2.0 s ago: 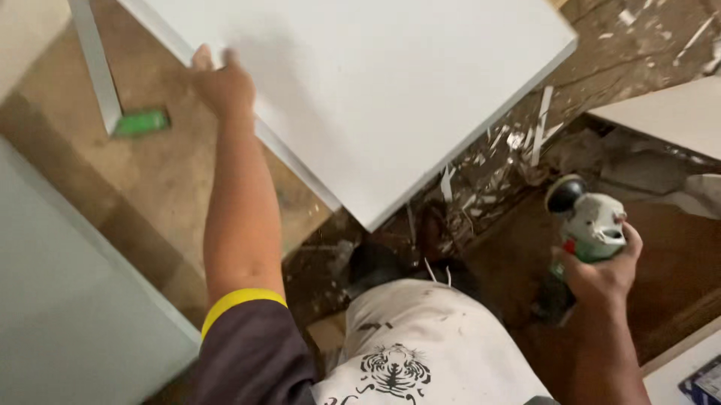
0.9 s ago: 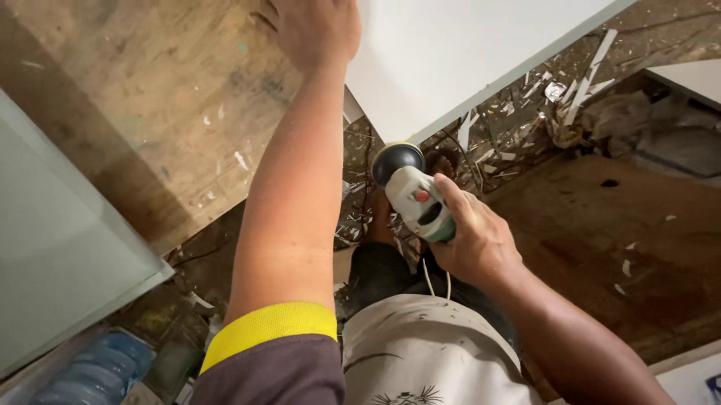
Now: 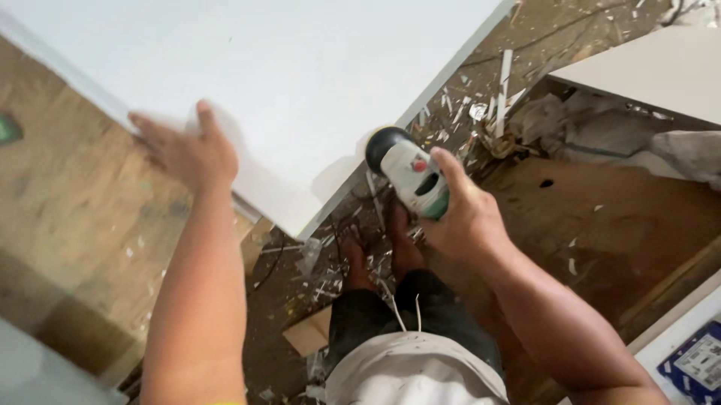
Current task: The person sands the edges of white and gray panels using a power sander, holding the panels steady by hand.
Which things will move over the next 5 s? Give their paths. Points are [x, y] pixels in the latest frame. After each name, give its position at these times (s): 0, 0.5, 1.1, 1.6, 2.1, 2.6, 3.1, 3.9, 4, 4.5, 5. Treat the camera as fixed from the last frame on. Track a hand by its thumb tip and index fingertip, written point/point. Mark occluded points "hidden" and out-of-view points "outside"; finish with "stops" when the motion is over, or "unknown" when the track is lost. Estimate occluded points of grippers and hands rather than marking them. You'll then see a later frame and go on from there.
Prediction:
green and gray power sander: [415, 178] [556, 40] [562, 48] [411, 182] [320, 286] [345, 268] [352, 270] [423, 203] [393, 223] [321, 300] [389, 224]
white panel with gray edges: [276, 73] [253, 25] [273, 88] [328, 124] [338, 133] [338, 131] [338, 134] [328, 144] [332, 142] [336, 141] [308, 121]
left hand: [199, 99]/[129, 115] [198, 109]/[127, 127] [198, 115]/[127, 128] [214, 104]/[147, 118] [218, 109]/[180, 108] [220, 105]/[170, 109] [220, 105]/[172, 110] [219, 104]/[154, 115] [218, 111]/[163, 111] [217, 109]/[175, 112] [209, 103]/[134, 116]
right hand: [427, 219]/[435, 153] [536, 84]/[578, 9] [534, 75]/[589, 7] [414, 211]/[424, 166] [347, 316]/[334, 257] [366, 298]/[355, 245] [367, 302]/[364, 245] [411, 231]/[441, 180] [391, 253]/[406, 211] [349, 328]/[327, 275] [391, 256]/[406, 201]

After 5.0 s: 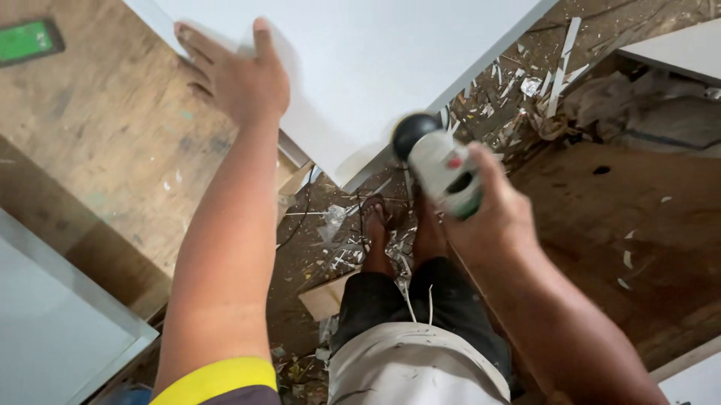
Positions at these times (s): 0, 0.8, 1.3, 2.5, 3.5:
green and gray power sander: [445, 174] [404, 193] [598, 37] outside outside
white panel with gray edges: [360, 56] [338, 27] outside outside outside
left hand: [256, 23]/[176, 28] [252, 21]/[172, 27] [252, 27]/[174, 32] outside outside
right hand: [442, 211]/[469, 150] [427, 221]/[419, 179] [571, 83]/[633, 5] [657, 30]/outside outside

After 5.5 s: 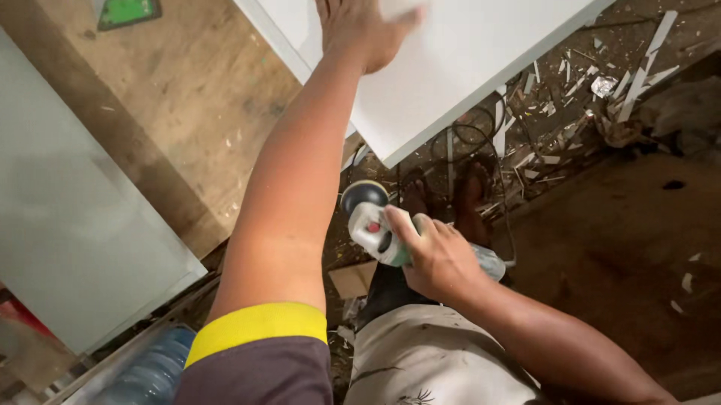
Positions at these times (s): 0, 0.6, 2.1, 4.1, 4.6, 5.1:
green and gray power sander: [381, 234] [438, 225] [407, 220] [408, 220] [393, 214] [404, 221]
white panel with gray edges: [439, 45] [427, 62] [403, 67] hidden [407, 75] [404, 74]
left hand: [421, 20]/outside [406, 48]/outside [407, 51]/[371, 6] unknown
right hand: [418, 259]/[392, 211] [432, 254]/[458, 208] [395, 240]/[432, 217] [399, 235]/[431, 217] [393, 227]/[419, 210] [400, 238]/[430, 220]

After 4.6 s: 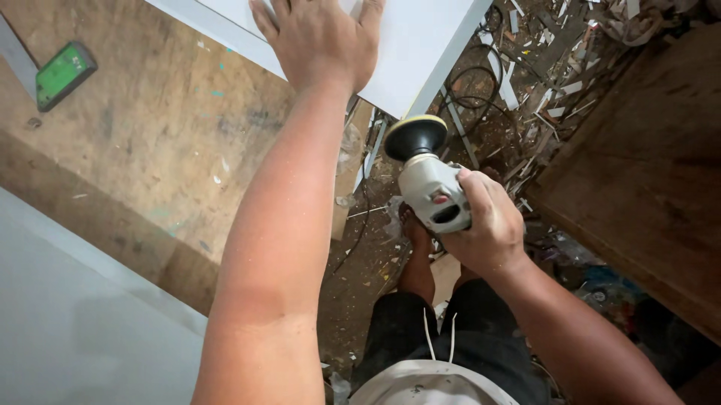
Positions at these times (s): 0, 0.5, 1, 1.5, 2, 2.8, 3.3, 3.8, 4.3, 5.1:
green and gray power sander: [435, 194] [450, 200] [472, 204] [570, 199] [691, 135] outside outside outside outside outside
white panel with gray edges: [389, 23] [385, 23] [379, 11] outside outside outside outside outside outside outside
left hand: outside outside outside [433, 143]/[395, 92] [439, 138]/[393, 81] outside outside outside outside outside
right hand: [440, 210]/[466, 175] [452, 222]/[482, 183] [475, 233]/[504, 188] [543, 229]/[607, 182] [645, 179]/outside outside outside outside outside outside

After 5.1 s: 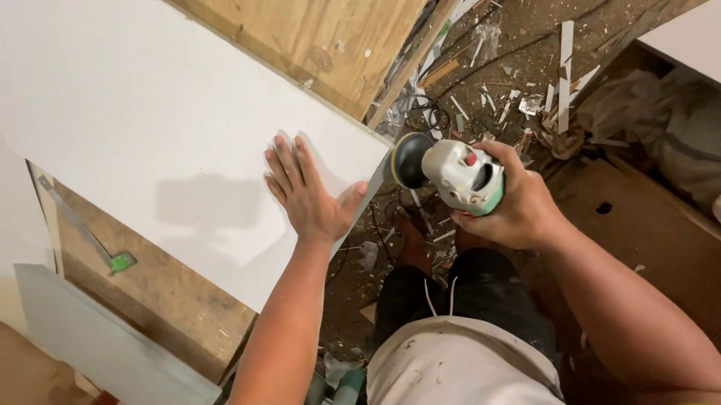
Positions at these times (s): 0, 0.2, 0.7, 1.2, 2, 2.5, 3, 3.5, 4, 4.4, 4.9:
green and gray power sander: [463, 179] [456, 176] [455, 177] [466, 179] [462, 180] [512, 189] [539, 198] [550, 206] [503, 199] [456, 183] [453, 180]
white panel with gray edges: [180, 141] [181, 140] [181, 140] [184, 139] [186, 137] [188, 137] [198, 139] [194, 149] [185, 143] [178, 139] [177, 136]
left hand: [371, 186]/[298, 139] [371, 186]/[297, 140] [370, 187]/[296, 141] [367, 185]/[296, 141] [367, 185]/[296, 143] [401, 159]/[391, 144] [403, 150]/[395, 154] [403, 151]/[397, 157] [371, 144]/[362, 133] [346, 139]/[351, 124] [350, 137]/[350, 124]
right hand: [455, 213]/[477, 142] [449, 215]/[471, 140] [447, 215]/[467, 143] [459, 219]/[480, 147] [457, 218]/[477, 147] [498, 226]/[533, 170] [521, 231]/[560, 180] [528, 242]/[573, 189] [485, 233]/[522, 170] [447, 219]/[473, 149] [447, 218]/[468, 148]

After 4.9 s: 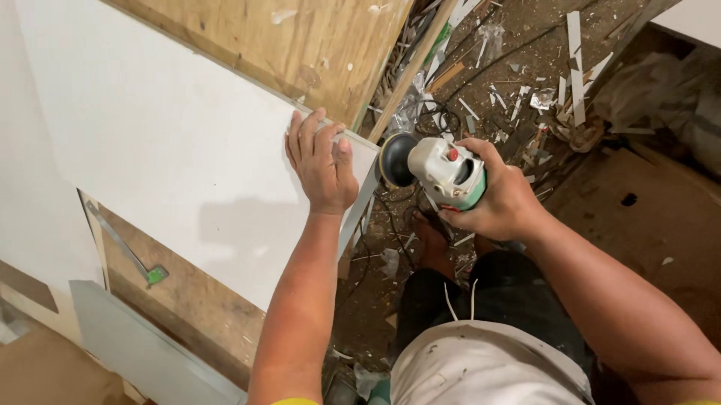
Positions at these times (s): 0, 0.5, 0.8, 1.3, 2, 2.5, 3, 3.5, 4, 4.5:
green and gray power sander: [447, 175] [485, 180] [549, 188] [611, 191] [617, 180] [654, 181] [642, 204] [598, 227] [548, 278] [493, 317]
white panel with gray edges: [186, 152] [192, 154] [190, 185] [192, 185] [138, 266] [125, 264] [134, 268] [113, 370] [205, 272] [268, 201]
left hand: [343, 141]/[344, 129] [383, 145]/[340, 119] [402, 145]/[362, 115] [320, 253]/[354, 235] [240, 315]/[244, 306] [219, 294]/[225, 286] [200, 336]/[200, 334] outside [163, 384]/[177, 383] [224, 275]/[226, 273]
right hand: [444, 213]/[459, 143] [475, 218]/[503, 152] [515, 228]/[560, 165] [573, 210]/[640, 143] [577, 210]/[650, 128] [605, 222]/[714, 112] [598, 232]/[687, 145] [557, 251]/[634, 175] [512, 289]/[584, 246] [473, 324]/[516, 297]

